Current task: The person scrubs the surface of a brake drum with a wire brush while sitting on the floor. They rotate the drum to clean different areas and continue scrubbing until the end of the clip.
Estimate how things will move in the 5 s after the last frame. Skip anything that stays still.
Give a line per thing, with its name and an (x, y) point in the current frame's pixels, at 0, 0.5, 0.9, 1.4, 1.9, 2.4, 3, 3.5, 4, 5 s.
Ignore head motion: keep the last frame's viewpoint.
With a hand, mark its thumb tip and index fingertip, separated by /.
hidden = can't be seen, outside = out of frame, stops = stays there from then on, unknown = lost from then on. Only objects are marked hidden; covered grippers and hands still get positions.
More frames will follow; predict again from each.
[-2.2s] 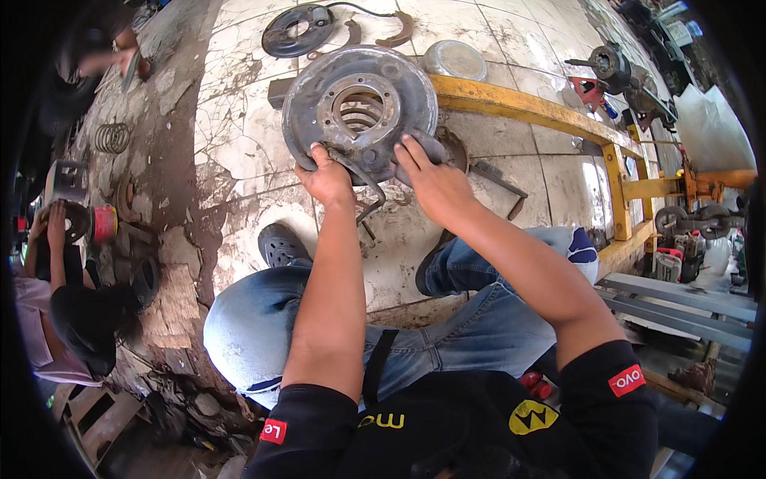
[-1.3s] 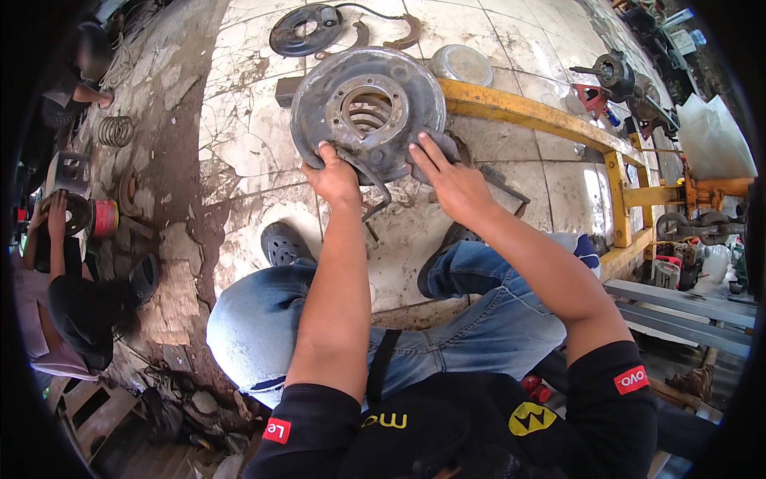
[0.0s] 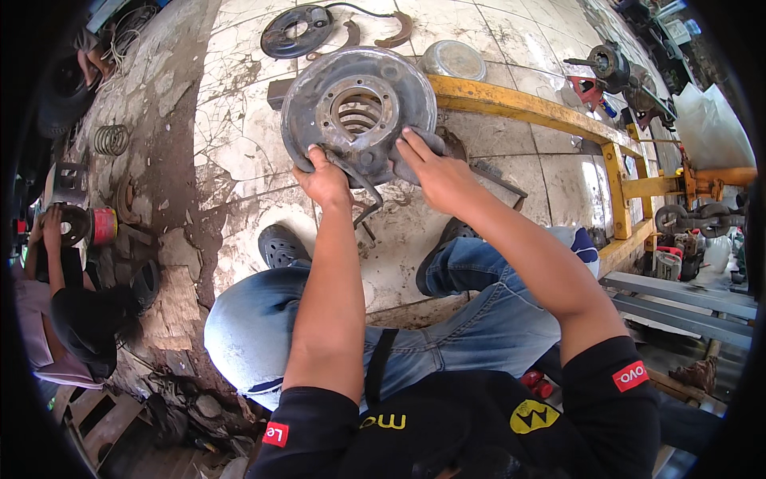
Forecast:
small grey piece of sandpaper: (421, 152) (430, 154) (427, 145) (432, 147) (433, 135) (437, 142) (431, 136) (455, 126) (441, 123) (440, 130)
right hand: (434, 179)/(405, 142) (442, 178)/(414, 146) (441, 173)/(413, 137) (446, 171)/(415, 141) (454, 155)/(415, 130) (450, 164)/(419, 135) (452, 161)/(413, 131) (478, 150)/(454, 108) (453, 151)/(428, 115) (460, 157)/(422, 125)

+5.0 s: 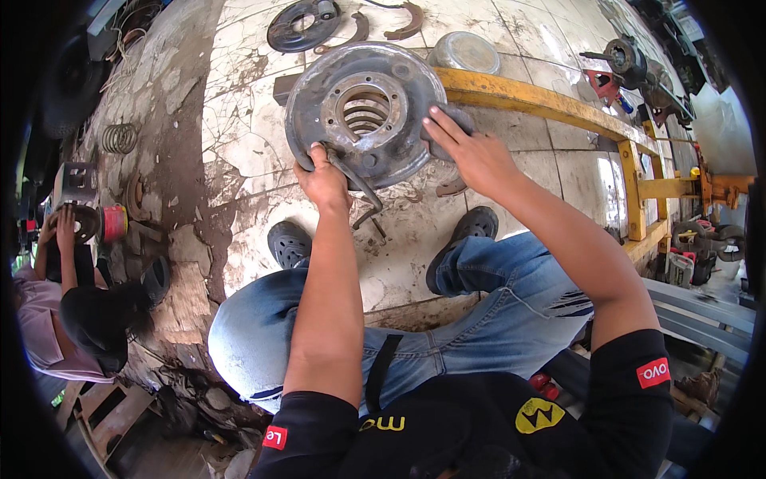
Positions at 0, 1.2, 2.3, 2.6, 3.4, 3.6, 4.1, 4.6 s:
small grey piece of sandpaper: (450, 127) (443, 113) (446, 135) (435, 144) (437, 135) (409, 178) (436, 137) (402, 185)
right hand: (472, 155)/(431, 122) (466, 134)/(422, 102) (462, 173)/(414, 142) (458, 173)/(412, 136) (465, 158)/(430, 117) (445, 187)/(397, 160) (466, 168)/(425, 130) (450, 186)/(391, 172)

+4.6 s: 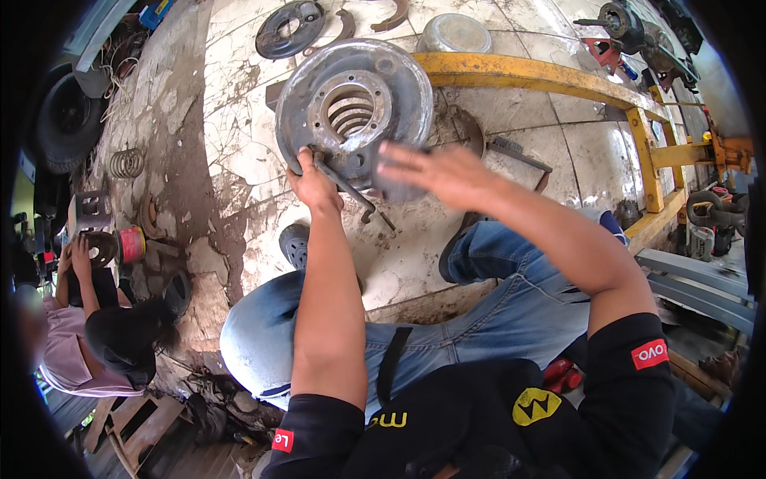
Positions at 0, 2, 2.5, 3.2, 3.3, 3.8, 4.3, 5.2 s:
round grey metal brake backing plate with lever: (352, 111) (346, 120) (339, 122) (347, 121) stops
small grey piece of sandpaper: (399, 177) (462, 95) (436, 155) (426, 158) (422, 152) (417, 133) (422, 90) (411, 156)
left hand: (300, 148)/(294, 155) (295, 156)/(287, 164) (299, 167)/(292, 176) (303, 131)/(269, 153) (306, 130)/(271, 152) (308, 133)/(275, 152) stops
right hand: (449, 173)/(386, 166) (464, 110)/(470, 111) (441, 164)/(436, 158) (401, 175)/(425, 130) (392, 161)/(429, 123) (388, 162)/(426, 120) (390, 128)/(429, 93) (393, 180)/(421, 135)

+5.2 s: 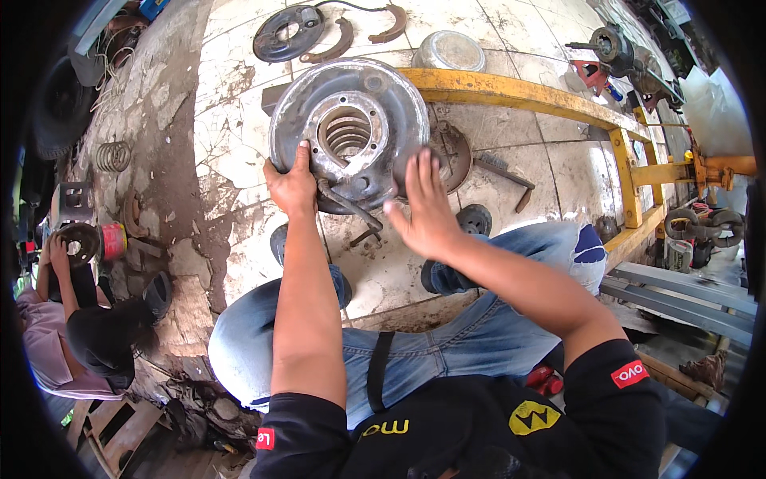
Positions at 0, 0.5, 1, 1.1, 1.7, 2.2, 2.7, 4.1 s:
round grey metal brake backing plate with lever: (347, 133) (348, 131) (346, 130) (347, 131) (346, 127) (347, 127) (346, 125) (344, 118)
small grey piece of sandpaper: (407, 169) (420, 152) (434, 136) (440, 131) hidden hidden (414, 71) hidden
right hand: (389, 191)/(416, 150) (402, 157)/(433, 130) (414, 144)/(432, 130) (428, 124)/(432, 128) (386, 145)/(418, 106) (384, 105)/(414, 69) (393, 94)/(419, 68) (406, 87)/(426, 73)

